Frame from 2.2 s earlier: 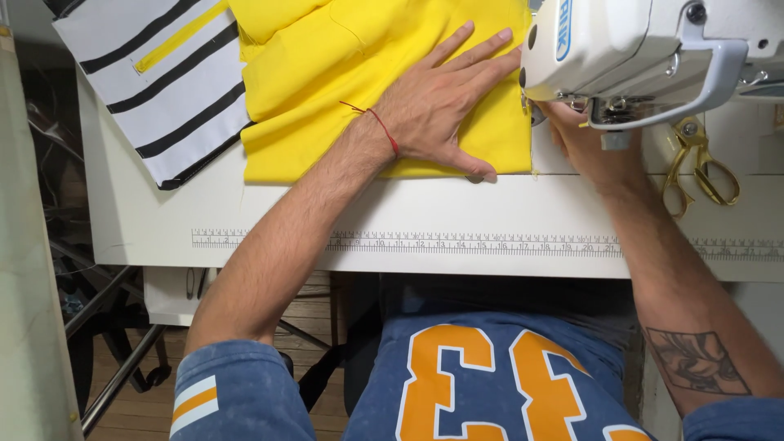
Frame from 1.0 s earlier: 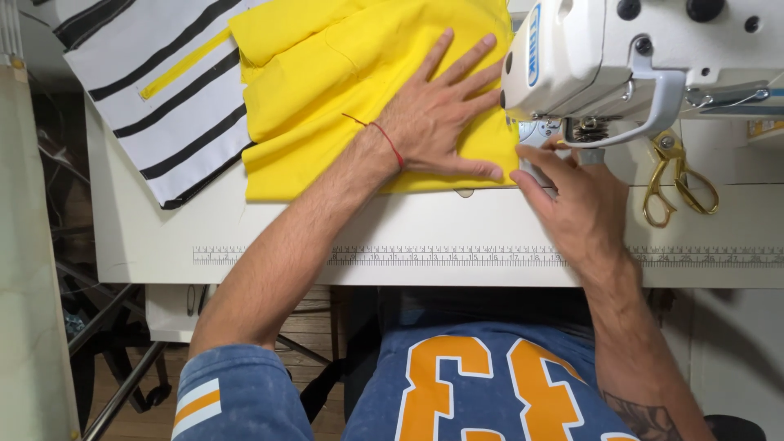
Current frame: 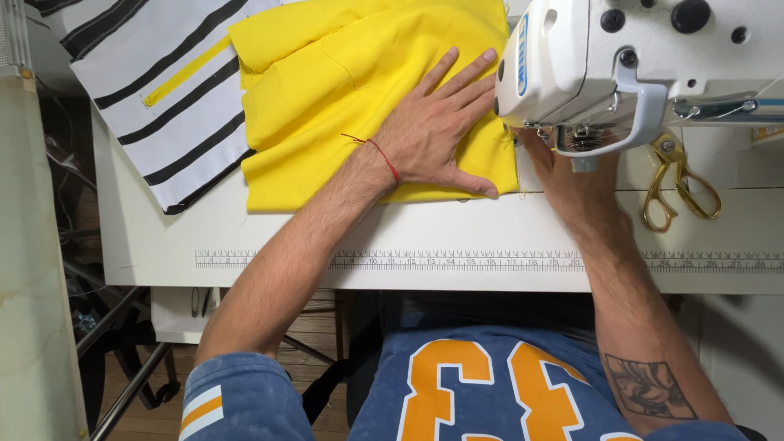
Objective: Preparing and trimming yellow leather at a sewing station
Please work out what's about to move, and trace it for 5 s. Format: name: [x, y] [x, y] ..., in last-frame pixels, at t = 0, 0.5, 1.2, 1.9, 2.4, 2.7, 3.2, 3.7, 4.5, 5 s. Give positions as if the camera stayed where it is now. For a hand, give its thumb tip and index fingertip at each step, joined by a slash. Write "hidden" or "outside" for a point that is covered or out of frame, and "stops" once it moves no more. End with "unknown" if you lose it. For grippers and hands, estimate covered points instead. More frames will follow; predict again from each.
left hand: [500, 200]/[504, 93] [504, 202]/[493, 106] [499, 203]/[507, 98] [503, 193]/[505, 139] [498, 187]/[510, 139] [502, 167]/[492, 104] [494, 181]/[510, 75] [502, 185]/[507, 98] [495, 193]/[502, 98] [495, 195]/[505, 94]
right hand: [516, 130]/[556, 99] [529, 124]/[538, 125] [526, 139]/[534, 143] [527, 169]/[539, 178] [592, 118]/[591, 125] [517, 169]/[538, 135] [504, 205]/[505, 175] [508, 205]/[506, 173] [719, 217]/[761, 185] [759, 225]/outside

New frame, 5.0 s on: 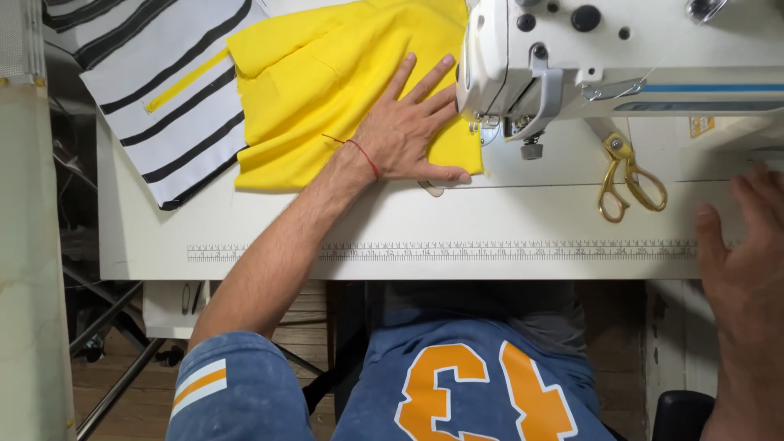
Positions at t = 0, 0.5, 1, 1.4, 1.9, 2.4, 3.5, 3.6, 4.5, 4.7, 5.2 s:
yellow fabric piece: [355, 96] [355, 90] [356, 78] [354, 69] [354, 67] [348, 72] [293, 133] [290, 135] [308, 140] [306, 138] [229, 241]
gold-handled scissors: [622, 162] [622, 162] [622, 162] [622, 162] [622, 162] [622, 162] [453, 195] [463, 189] [631, 206] [623, 200] [622, 201]
left hand: [469, 185]/[477, 96] [470, 173]/[479, 82] [469, 155]/[477, 61] [469, 140]/[467, 55] [468, 138]/[470, 48] [464, 88]/[469, 43] [369, 154]/[359, 151] [368, 170]/[358, 169] [445, 169]/[415, 146] [412, 150]/[405, 151] [112, 221]/[117, 211]
right hand: [708, 210]/[741, 183] [702, 219]/[773, 175] [704, 219]/[776, 179] [704, 218]/[777, 178] [698, 220]/[735, 196] [638, 216]/[647, 194] [477, 198]/[444, 222] [478, 196]/[453, 214] [637, 255]/[650, 215] [622, 252]/[622, 206] [310, 255]/[326, 128]

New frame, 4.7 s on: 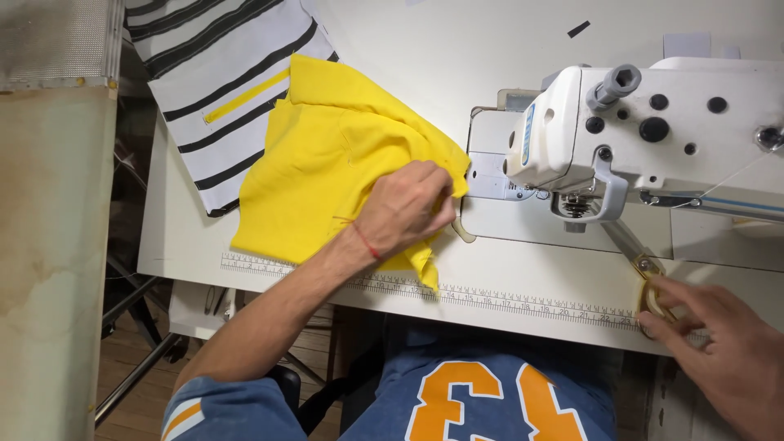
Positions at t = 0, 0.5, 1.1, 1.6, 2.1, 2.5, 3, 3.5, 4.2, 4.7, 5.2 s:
yellow fabric piece: [348, 169] [275, 280] [366, 269] [382, 265] [411, 236] [383, 277] [393, 262] [416, 260] [405, 251] stops
left hand: [447, 193]/[440, 194] [185, 264]/[191, 257] [218, 211]/[214, 188] [373, 216]/[401, 185] [411, 151]/[417, 156] [308, 320]/[316, 320] [427, 264]/[427, 243] [443, 209]/[447, 180] [446, 191]/[444, 160] [479, 280]/[496, 239] [465, 233]/[467, 231]
right hand: [642, 322]/[647, 276] [340, 288]/[377, 182] [457, 255]/[445, 243] [426, 270]/[473, 187] [487, 259]/[496, 257] [477, 331]/[474, 301] [496, 259]/[507, 249] [515, 250]/[508, 237] [469, 256]/[478, 239] [461, 270]/[471, 255] [472, 260]/[473, 254]

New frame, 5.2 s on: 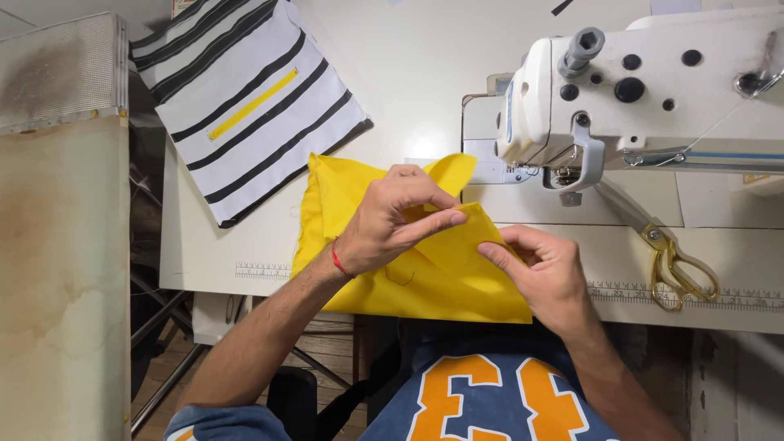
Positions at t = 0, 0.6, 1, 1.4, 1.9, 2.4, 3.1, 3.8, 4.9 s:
yellow fabric piece: [407, 243] [408, 242] [407, 240] [409, 237] [409, 236] [409, 236] [394, 231] stops
left hand: [464, 218]/[466, 216] [492, 177]/[486, 178] [491, 175]/[482, 173] [492, 171]/[486, 169] [495, 162]/[488, 159] [497, 163]/[489, 156] [492, 234]/[496, 187] [492, 222]/[503, 187] [495, 247]/[501, 198]
right hand: [475, 246]/[476, 240] [506, 228]/[513, 219] [504, 231]/[505, 206] [504, 231]/[506, 205] [503, 223]/[508, 197] [500, 221]/[506, 197] [491, 263]/[518, 234] [498, 229]/[526, 222] [697, 263]/[744, 254]

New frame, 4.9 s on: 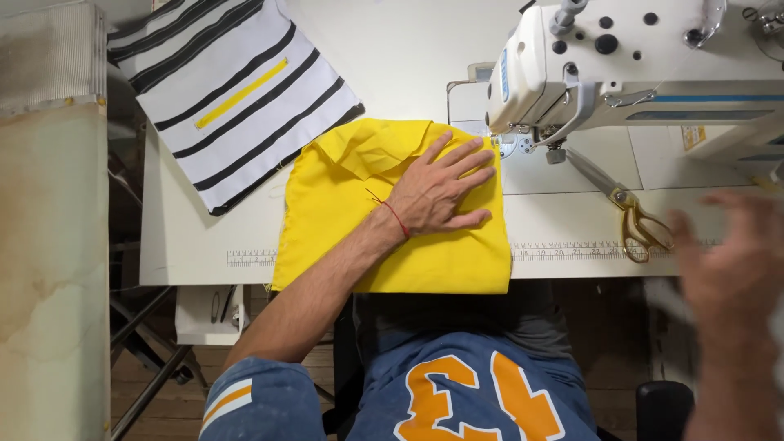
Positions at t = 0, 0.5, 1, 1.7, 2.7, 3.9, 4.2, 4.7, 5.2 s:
yellow fabric piece: [392, 208] [390, 209] [394, 206] [398, 197] [402, 202] [403, 198] [402, 196] [405, 180] [408, 161]
left hand: [491, 215]/[492, 172] [490, 213]/[490, 170] [490, 213]/[492, 170] [491, 199]/[497, 163] [462, 238]/[468, 222] [502, 252]/[490, 214] [501, 264]/[499, 209] [499, 249]/[498, 189] [499, 224]/[495, 162]
right hand: [662, 214]/[698, 203] [700, 209]/[722, 195] [584, 266]/[594, 246] [510, 287]/[501, 270] [522, 284]/[510, 279] [510, 286]/[507, 282] [507, 285]/[506, 279] [508, 275]/[505, 259] [492, 277]/[509, 237]

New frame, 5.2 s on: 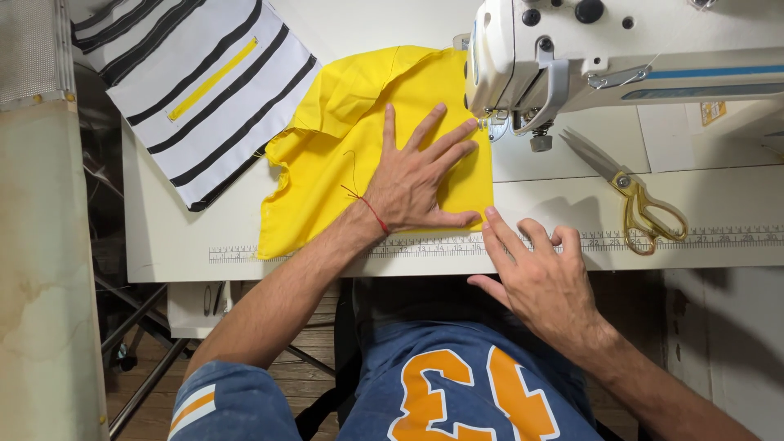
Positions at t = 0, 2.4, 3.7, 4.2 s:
yellow fabric piece: [377, 149] [374, 65] [333, 140] [328, 214]
gold-handled scissors: [630, 189] [630, 189] [473, 184] [584, 174]
left hand: [479, 213]/[474, 146] [467, 127]/[464, 23] [371, 173]/[364, 169] [340, 171]/[310, 117]
right hand: [469, 272]/[487, 229] [683, 225]/[705, 204] [478, 194]/[458, 210] [609, 221]/[609, 166]

